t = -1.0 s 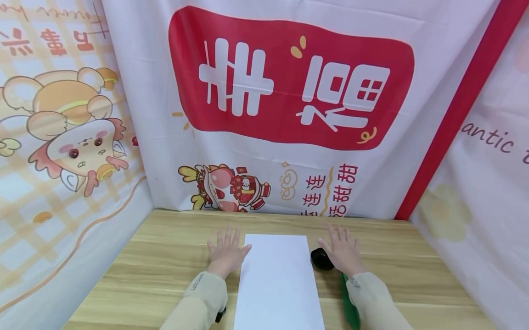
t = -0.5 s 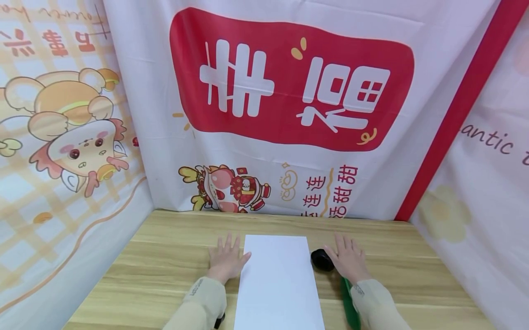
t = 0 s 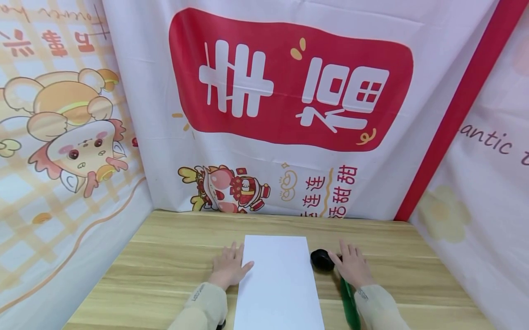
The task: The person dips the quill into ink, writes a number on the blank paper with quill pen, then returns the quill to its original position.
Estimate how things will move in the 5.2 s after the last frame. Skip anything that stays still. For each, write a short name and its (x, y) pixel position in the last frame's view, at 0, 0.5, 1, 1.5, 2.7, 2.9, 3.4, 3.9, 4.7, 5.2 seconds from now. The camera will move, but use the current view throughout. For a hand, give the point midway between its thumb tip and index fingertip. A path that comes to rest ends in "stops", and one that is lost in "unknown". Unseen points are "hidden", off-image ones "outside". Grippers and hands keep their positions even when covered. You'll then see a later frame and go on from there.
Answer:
right hand: (332, 245) (333, 249) (333, 251) (335, 255) (337, 271) (336, 272) (336, 271) (337, 267) (338, 264) (336, 260)

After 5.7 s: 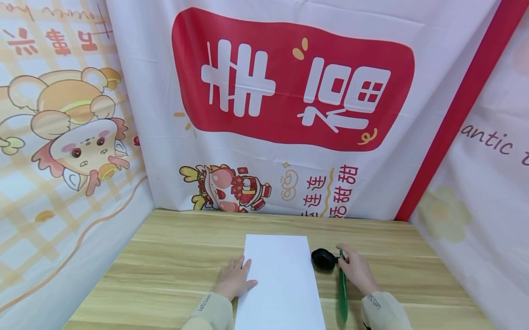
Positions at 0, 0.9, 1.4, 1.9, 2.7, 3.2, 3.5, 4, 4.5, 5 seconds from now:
green feather quill pen: (342, 286) (323, 273) (323, 266) (342, 240) (342, 237) (347, 236) (350, 242) (354, 244) (355, 247) (353, 250)

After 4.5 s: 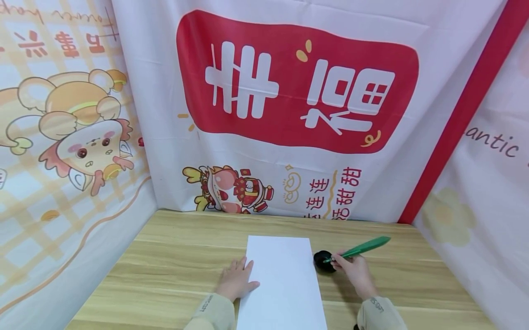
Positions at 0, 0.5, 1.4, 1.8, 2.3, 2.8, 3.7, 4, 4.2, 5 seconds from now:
green feather quill pen: (358, 249) (356, 252) (354, 253) (353, 254) (354, 253) (356, 251) (352, 245) (347, 241) (343, 239) (327, 235)
right hand: (329, 254) (329, 257) (327, 258) (327, 259) (329, 258) (330, 257) (326, 250) (322, 247) (318, 244) (304, 241)

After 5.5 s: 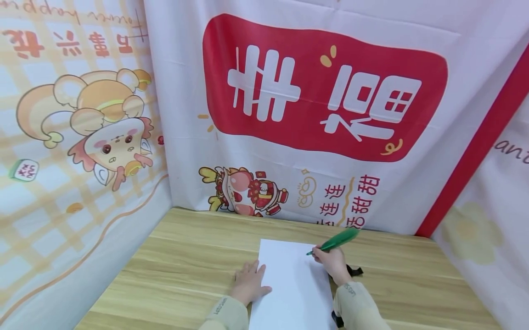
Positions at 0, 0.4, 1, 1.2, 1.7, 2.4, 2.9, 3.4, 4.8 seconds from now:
green feather quill pen: (334, 242) (329, 242) (323, 243) (321, 242) (318, 242) (316, 240) (315, 241) (314, 243) (313, 248)
right hand: (311, 247) (307, 248) (301, 250) (300, 250) (297, 250) (296, 249) (296, 250) (294, 251) (292, 258)

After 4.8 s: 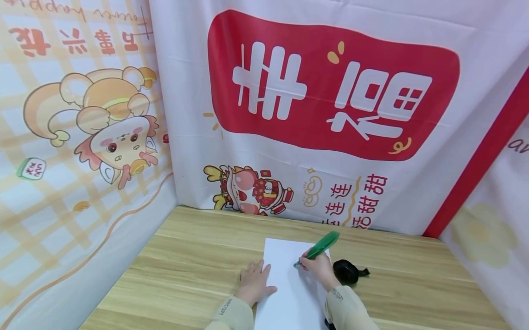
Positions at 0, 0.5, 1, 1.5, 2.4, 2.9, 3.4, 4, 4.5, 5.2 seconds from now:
green feather quill pen: (318, 248) (319, 249) (318, 251) (319, 252) (319, 255) (321, 258) (322, 261) (324, 265) (326, 268) (330, 273)
right hand: (297, 258) (297, 260) (298, 262) (297, 265) (298, 270) (299, 273) (300, 277) (302, 282) (304, 286) (309, 291)

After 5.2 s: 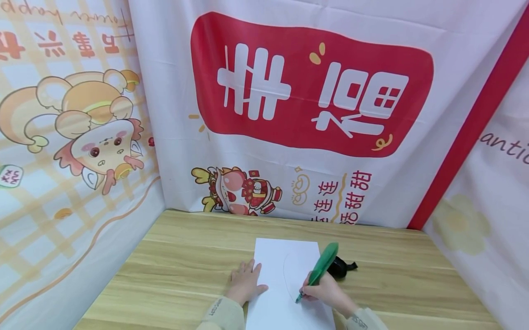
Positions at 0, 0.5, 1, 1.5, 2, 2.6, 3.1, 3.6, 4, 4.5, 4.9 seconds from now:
green feather quill pen: (319, 269) (324, 272) (330, 273) (337, 273) (340, 272) (342, 270) (344, 267) (344, 264) (343, 262) stops
right hand: (298, 287) (304, 290) (310, 292) (316, 292) (320, 291) (321, 290) (324, 286) (324, 281) (324, 279) (324, 276) (323, 274)

